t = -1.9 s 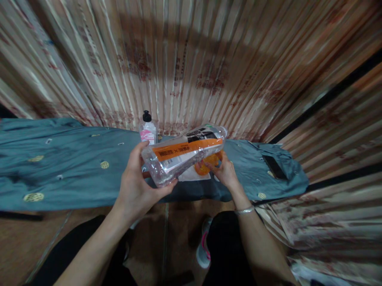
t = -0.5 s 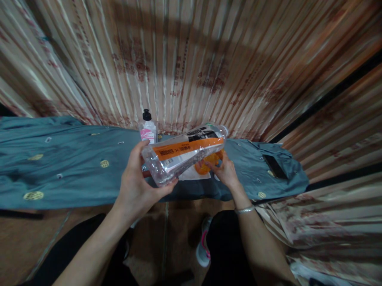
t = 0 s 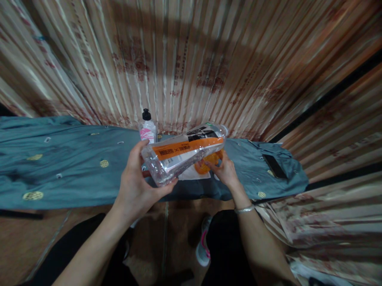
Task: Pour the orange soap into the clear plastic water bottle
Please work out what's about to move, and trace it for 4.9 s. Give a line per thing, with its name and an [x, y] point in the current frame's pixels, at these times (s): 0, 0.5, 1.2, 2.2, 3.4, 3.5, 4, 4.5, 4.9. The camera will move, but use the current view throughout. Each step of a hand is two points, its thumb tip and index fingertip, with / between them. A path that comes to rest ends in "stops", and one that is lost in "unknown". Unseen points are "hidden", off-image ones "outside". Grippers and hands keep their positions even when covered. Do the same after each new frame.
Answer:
right hand: [202, 161]/[212, 153] [202, 161]/[212, 153] [203, 161]/[211, 153] [201, 160]/[211, 152] [202, 160]/[211, 152] [202, 160]/[211, 152] [202, 161]/[212, 152] [213, 154]/[213, 150] [209, 156]/[212, 150]

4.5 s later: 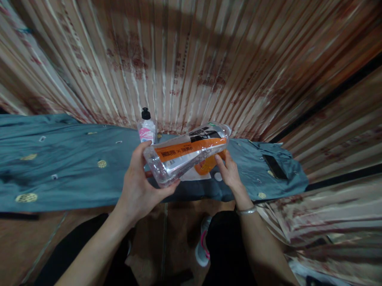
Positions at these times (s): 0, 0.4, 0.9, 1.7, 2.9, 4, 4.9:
right hand: [214, 154]/[213, 150] [210, 156]/[213, 150] [203, 160]/[211, 152] [203, 160]/[209, 153] [204, 157]/[209, 154] [204, 161]/[209, 153] [203, 161]/[209, 153]

